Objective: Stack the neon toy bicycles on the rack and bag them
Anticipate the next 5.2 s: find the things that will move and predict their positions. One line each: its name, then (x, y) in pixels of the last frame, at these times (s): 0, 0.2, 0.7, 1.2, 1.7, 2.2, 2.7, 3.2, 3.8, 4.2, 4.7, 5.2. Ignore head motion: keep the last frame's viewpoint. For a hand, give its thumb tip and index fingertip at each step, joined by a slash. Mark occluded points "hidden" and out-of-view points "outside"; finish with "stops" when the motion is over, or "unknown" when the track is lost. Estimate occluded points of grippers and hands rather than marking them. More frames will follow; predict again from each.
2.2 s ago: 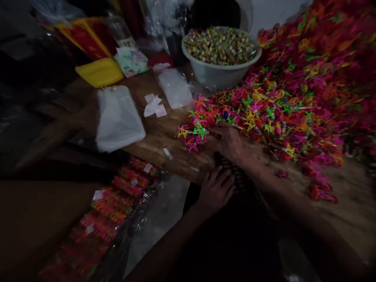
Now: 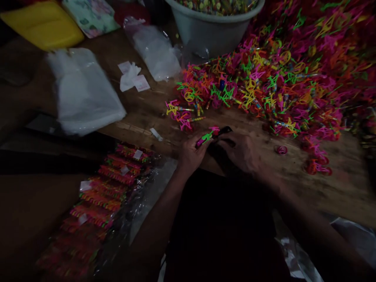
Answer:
black plastic rack: (234, 161) (240, 165) (239, 163) (234, 165) (235, 162) (230, 162) (228, 161) (227, 161) (229, 161) (222, 159) (177, 160) (232, 145)
green toy bicycle, pink handlebar: (207, 137) (208, 138) (207, 139) (200, 148) (201, 150) (204, 142) (204, 140) (201, 142) (203, 145) hidden hidden hidden
pink toy bicycle, orange handlebar: hidden hidden hidden hidden (238, 121) (231, 125) (226, 133) (217, 134) (216, 132) (201, 141) (147, 142) (204, 122)
yellow toy bicycle: (173, 109) (173, 109) (173, 109) (173, 109) (173, 109) (173, 109) (173, 109) (173, 109) (173, 109) (173, 109) (173, 109) (247, 126)
left hand: (212, 140)/(213, 134) (212, 139)/(213, 135) (212, 141)/(213, 135) (204, 150)/(206, 143) (205, 152)/(201, 129) (209, 141)/(213, 131) (209, 140)/(215, 132) (210, 140)/(216, 133) (214, 149)/(221, 127) (202, 143)/(204, 137) (143, 150)/(142, 143) (206, 127)/(206, 122)
right hand: (218, 141)/(214, 139) (219, 134)/(210, 122) (217, 136)/(212, 131) (195, 123)/(194, 126) (230, 129)/(230, 130) (223, 130)/(223, 132) (222, 134)/(222, 134) (220, 136)/(218, 134) (221, 136)/(218, 133) (223, 133)/(218, 135) (193, 118)/(188, 119) (242, 137)/(239, 130)

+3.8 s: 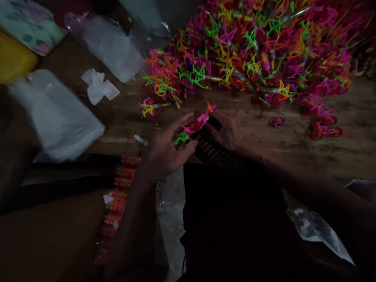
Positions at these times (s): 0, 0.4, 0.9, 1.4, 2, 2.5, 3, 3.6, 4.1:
black plastic rack: (216, 149) (204, 147) (150, 161) (213, 131) (227, 131) (232, 126) stops
pink toy bicycle, orange handlebar: (201, 120) (172, 129) (102, 147) (177, 110) (181, 105) (181, 108) (182, 106) (184, 103) (186, 104)
yellow toy bicycle: (148, 109) (148, 109) (148, 109) (221, 104) (201, 128) (195, 133) (187, 140) hidden hidden
left hand: (196, 140)/(198, 113) (182, 137)/(184, 129) (121, 160)/(120, 153) (183, 118)/(183, 112) (183, 106)/(185, 95) (184, 109)/(187, 95) unknown
right hand: (205, 123)/(202, 120) (204, 119)/(200, 122) (171, 111)/(168, 113) (223, 118)/(219, 111) (202, 134)/(196, 135) (197, 139)/(191, 137) (192, 142)/(188, 139) (215, 102)/(209, 104) (214, 85)/(208, 84)

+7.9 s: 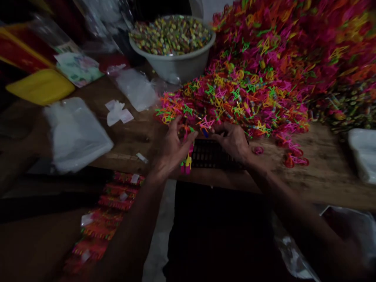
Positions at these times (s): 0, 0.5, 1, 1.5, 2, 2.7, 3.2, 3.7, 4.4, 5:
pink toy bicycle, blue wheel: (206, 126) (211, 128) (220, 129) (258, 115) (278, 121) (235, 148) (224, 154) (207, 154) (198, 160) (196, 169)
pink toy bicycle, green handlebar: hidden hidden hidden (237, 133) (253, 144) (206, 114) (134, 180) (148, 178) (142, 171) (196, 142)
left hand: (195, 132)/(185, 116) (209, 135)/(199, 119) (213, 128)/(212, 117) (237, 140)/(246, 116) (252, 139)/(254, 127) (202, 118)/(200, 112) (156, 185)/(155, 181) (163, 175)/(164, 180) (159, 168)/(163, 186) (193, 147)/(201, 138)
right hand: (212, 136)/(213, 135) (209, 140)/(215, 142) (220, 142)/(218, 141) (256, 124)/(233, 134) (279, 138)/(263, 138) (235, 164)/(234, 162) (216, 163)/(216, 164) (202, 161)/(201, 165) (200, 164)/(194, 163) (196, 165)/(192, 163)

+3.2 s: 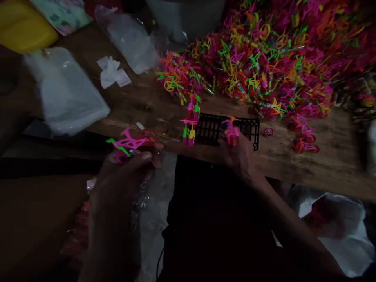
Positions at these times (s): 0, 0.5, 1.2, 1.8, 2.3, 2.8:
pink toy bicycle, blue wheel: (231, 131) (212, 129) (201, 135) (198, 144) (196, 130) (196, 130)
pink toy bicycle, green handlebar: (132, 143) (148, 145) (141, 134) (203, 112) (149, 124) (213, 143)
left hand: (157, 151)/(156, 148) (164, 144)/(165, 150) (160, 134)/(164, 154) (199, 118)/(209, 108) (178, 116)/(187, 108) (203, 144)/(176, 102)
right hand: (221, 139)/(222, 140) (206, 136)/(205, 140) (204, 140)/(197, 138) (199, 140)/(194, 138) (206, 149)/(197, 140) (228, 127)/(229, 129)

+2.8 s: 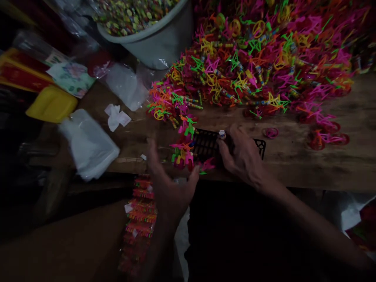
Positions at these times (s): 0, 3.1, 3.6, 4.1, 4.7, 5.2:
pink toy bicycle, green handlebar: (206, 166) hidden hidden (225, 191) (225, 200) (225, 200)
left hand: (198, 168)/(155, 141) (230, 172)/(226, 168) unknown
right hand: (218, 145)/(219, 148) (211, 175)/(209, 166) (245, 188)/(232, 188) (230, 189)/(230, 197) (229, 189)/(233, 196) (230, 201)/(232, 198)

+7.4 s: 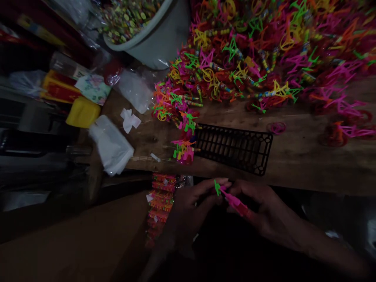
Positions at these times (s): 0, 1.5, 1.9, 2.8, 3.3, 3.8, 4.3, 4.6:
pink toy bicycle, green handlebar: (233, 201) (211, 116) (206, 123) (201, 129) (198, 125) stops
left hand: (223, 191)/(228, 179) (193, 135)/(182, 106) (193, 135)/(179, 105) (187, 125)/(181, 109) (183, 125)/(181, 111) (190, 118)/(190, 103) (198, 125)/(190, 104) (200, 129)/(190, 103)
right hand: (228, 205)/(225, 205) (209, 123)/(207, 126) (208, 126)/(204, 124) (204, 129)/(202, 126) stops

